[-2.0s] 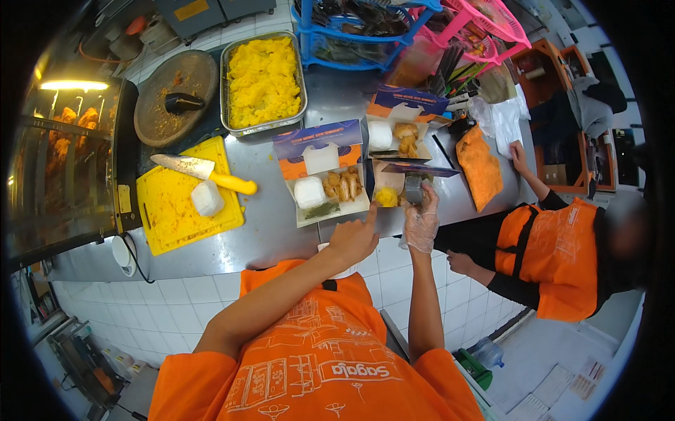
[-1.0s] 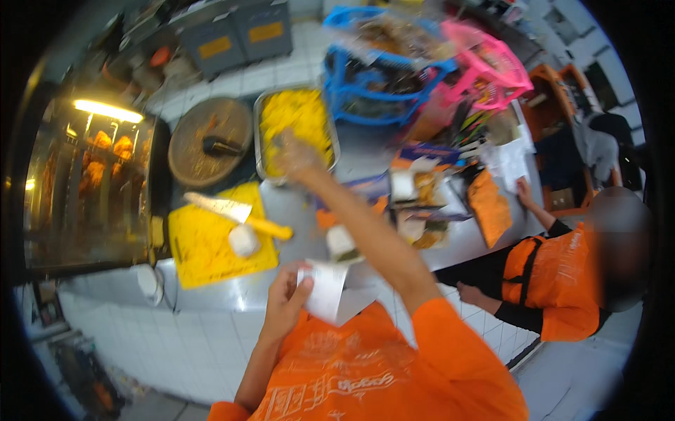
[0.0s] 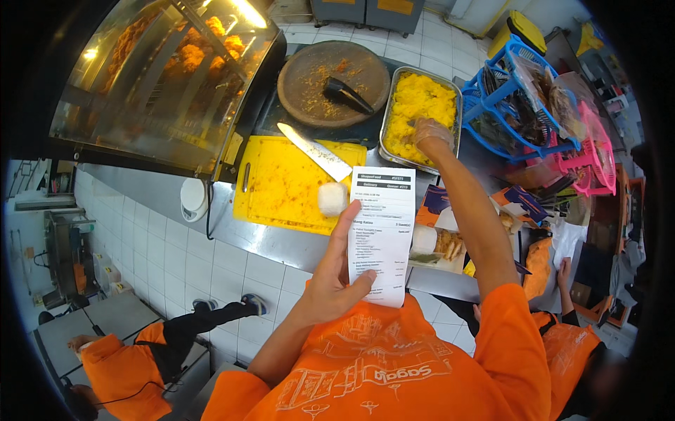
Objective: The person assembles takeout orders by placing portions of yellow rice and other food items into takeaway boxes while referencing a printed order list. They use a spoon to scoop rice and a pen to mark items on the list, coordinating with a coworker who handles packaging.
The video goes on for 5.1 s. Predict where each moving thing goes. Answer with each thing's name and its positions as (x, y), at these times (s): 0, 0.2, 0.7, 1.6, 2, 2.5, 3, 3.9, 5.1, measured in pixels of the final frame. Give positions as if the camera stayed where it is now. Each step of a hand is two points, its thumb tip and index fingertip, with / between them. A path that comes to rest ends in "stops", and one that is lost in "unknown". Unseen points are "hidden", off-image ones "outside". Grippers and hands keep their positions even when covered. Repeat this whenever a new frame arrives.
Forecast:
metal measuring scoop: (420, 124) (423, 125) (421, 119) (419, 129) (422, 127) (441, 123) (453, 241) (429, 246) (440, 244)
long printed order receipt: (380, 236) (374, 234) (373, 234) (378, 279) (359, 293) (362, 294) (379, 270) stops
clear plastic glove: (433, 136) (435, 135) (433, 131) (438, 143) (438, 147) (456, 152) (452, 267) (436, 272) (441, 284)
scooped portion of yellow rice: hidden hidden hidden hidden (423, 127) (445, 123) (457, 241) (432, 247) (415, 256)
left hand: (370, 275)/(354, 202) (364, 271)/(350, 201) (352, 266)/(345, 213) (363, 244)/(370, 248) (371, 260)/(369, 257) (392, 258)/(394, 242) (399, 239)/(399, 231) (401, 245)/(412, 234) (403, 252)/(412, 234)
right hand: (402, 140)/(420, 125) (404, 136)/(418, 124) (407, 112)/(425, 119) (422, 118)/(421, 130) (410, 132)/(434, 123) (435, 130)/(436, 127) (452, 234)/(456, 233) (429, 247)/(437, 246) (443, 256)/(445, 246)

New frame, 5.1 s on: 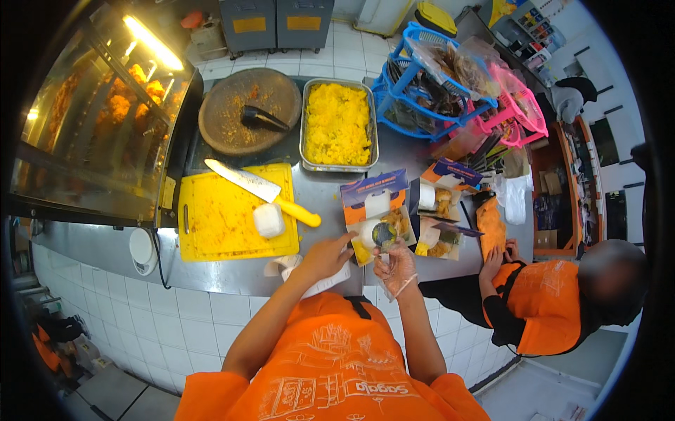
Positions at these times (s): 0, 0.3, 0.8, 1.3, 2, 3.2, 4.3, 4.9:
metal measuring scoop: (384, 235) (354, 131) (338, 133) stops
long printed order receipt: (325, 279) (312, 293) (305, 279) (243, 267) (196, 228) (224, 268) (364, 236) (369, 233)
paper-wrapped white rice ball: (269, 221) (269, 221) (269, 221) (269, 221) (269, 221) (308, 252) (314, 256) (314, 256)
clear plastic glove: (397, 270) (371, 159) (315, 187) (255, 201) (199, 167) (198, 177) stops
left hand: (350, 253)/(354, 234) (327, 270)/(330, 252) (315, 231)/(310, 211) (247, 223)/(244, 216) (202, 186)/(199, 174) (212, 246)/(214, 241) (350, 299)/(319, 237) (362, 281)/(330, 225)
right hand: (389, 245)/(390, 236) (352, 145)/(362, 136) (301, 165)/(299, 165) (234, 193)/(244, 160) (222, 239)/(216, 221) (295, 268)/(302, 238) (497, 113)/(498, 103) (504, 104)/(506, 98)

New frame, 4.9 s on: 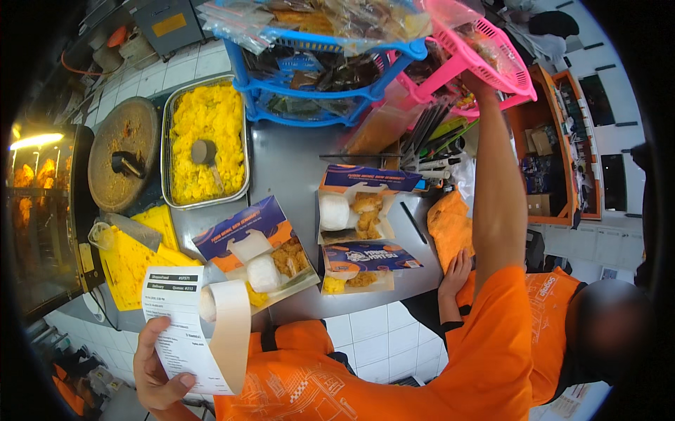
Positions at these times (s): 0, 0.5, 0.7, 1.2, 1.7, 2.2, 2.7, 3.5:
long printed order receipt: (188, 328) (186, 324) (191, 321) (246, 306) (228, 334) (187, 341) (186, 352) (184, 344)
dark sauce packet: hidden (472, 114) (431, 184) (273, 319) (336, 325) (315, 282) hidden hidden
left hand: (187, 381)/(159, 313) (182, 367)/(168, 310) (188, 340)/(188, 313) (255, 325)/(257, 307) (233, 348)/(227, 327) (198, 370)/(173, 319) (195, 384)/(170, 327) (181, 377)/(170, 304)
right hand: (465, 54)/(468, 45) (482, 118)/(479, 104) (454, 184)/(442, 173) (279, 319)/(287, 291) (341, 313)/(342, 318) (322, 288)/(322, 285) (298, 284)/(285, 279) (308, 280)/(296, 275)

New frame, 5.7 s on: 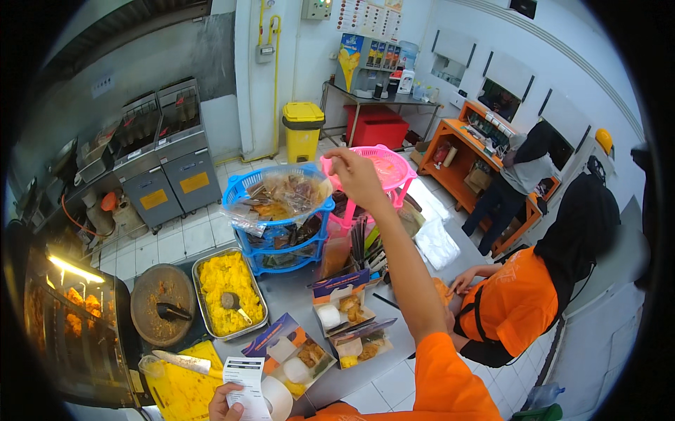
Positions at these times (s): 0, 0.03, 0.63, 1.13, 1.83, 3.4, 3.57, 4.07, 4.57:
long printed order receipt: (246, 387) (245, 387) (239, 371) (229, 386) (260, 383) (274, 382) (278, 380) (270, 396) (272, 366)
clear sachet of reddish-brown sauce: hidden hidden hidden (239, 180) (380, 339) stops
left hand: (240, 406)/(241, 385) (239, 405)/(242, 386) (230, 398)/(236, 385) (237, 417)/(216, 376) (268, 409)/(247, 369) (269, 411)/(261, 368) outside/(268, 392) outside/(258, 406) (268, 396)/(248, 343)
right hand: (342, 158)/(336, 154) (334, 160)/(328, 155) (239, 195)/(238, 194) (249, 179)/(250, 176) (396, 330)/(393, 328) (389, 332)/(390, 331) (389, 331)/(390, 331) (389, 329)/(390, 328) (385, 328)/(385, 328)

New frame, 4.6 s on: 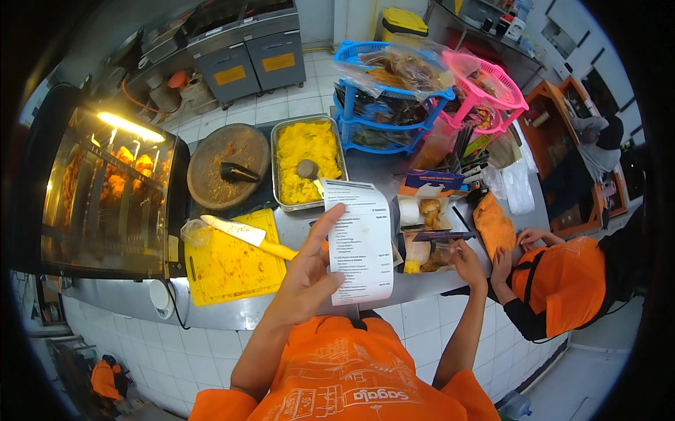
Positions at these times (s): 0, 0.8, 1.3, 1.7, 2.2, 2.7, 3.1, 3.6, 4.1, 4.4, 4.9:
long printed order receipt: (359, 243) (362, 234) (321, 283) (369, 287) (379, 216) (360, 228) (358, 229) (355, 230) (355, 242) (337, 264) (320, 254)
left hand: (339, 281)/(338, 210) (342, 262)/(338, 191) (305, 309)/(307, 250) (347, 312)/(358, 252) (357, 238)/(360, 160) (333, 240)/(334, 149) (330, 240)/(324, 144) (324, 234)/(321, 145) (330, 231)/(306, 154) (323, 231)/(348, 208) (292, 224)/(323, 205)
right hand: (452, 250)/(451, 250) (443, 248)/(442, 249) (449, 259)/(447, 254) (466, 202)/(463, 205) (408, 245)/(352, 237) (358, 323)/(343, 306) (361, 324)/(347, 309) (359, 321)/(345, 310) (355, 323)/(340, 309) (342, 326)/(331, 314) (339, 317)/(328, 303)

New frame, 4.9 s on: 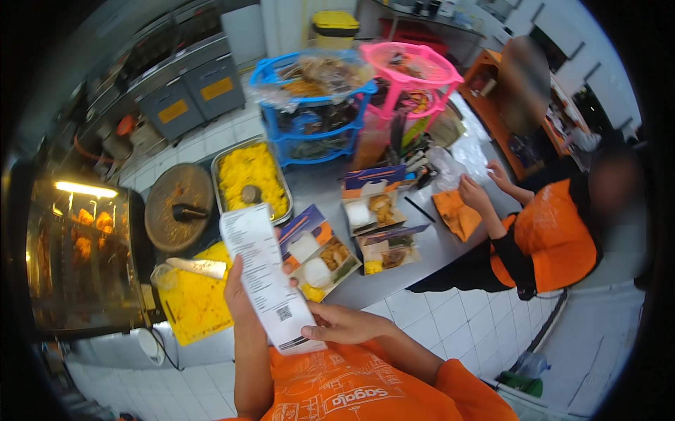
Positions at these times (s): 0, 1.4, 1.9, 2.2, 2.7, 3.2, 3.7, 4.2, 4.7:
long printed order receipt: (269, 278) (355, 211) (401, 207) (400, 213) (389, 231) (361, 250) (308, 257) (236, 299) (242, 290)
left hand: (233, 256)/(260, 231) (321, 165)/(373, 174) (380, 164)/(414, 179) (385, 175)/(418, 185) (373, 187)/(404, 190) (364, 181)/(388, 183) (277, 167)/(293, 147) (223, 294)/(236, 273) (210, 290)/(248, 265)
right hand: (304, 333)/(293, 321) (399, 234)/(393, 220) (397, 245)/(399, 217) (399, 245)/(403, 214) (410, 245)/(418, 231) (351, 308)/(336, 295) (329, 328)/(317, 310) (338, 299)/(335, 286) (314, 285)/(322, 300)

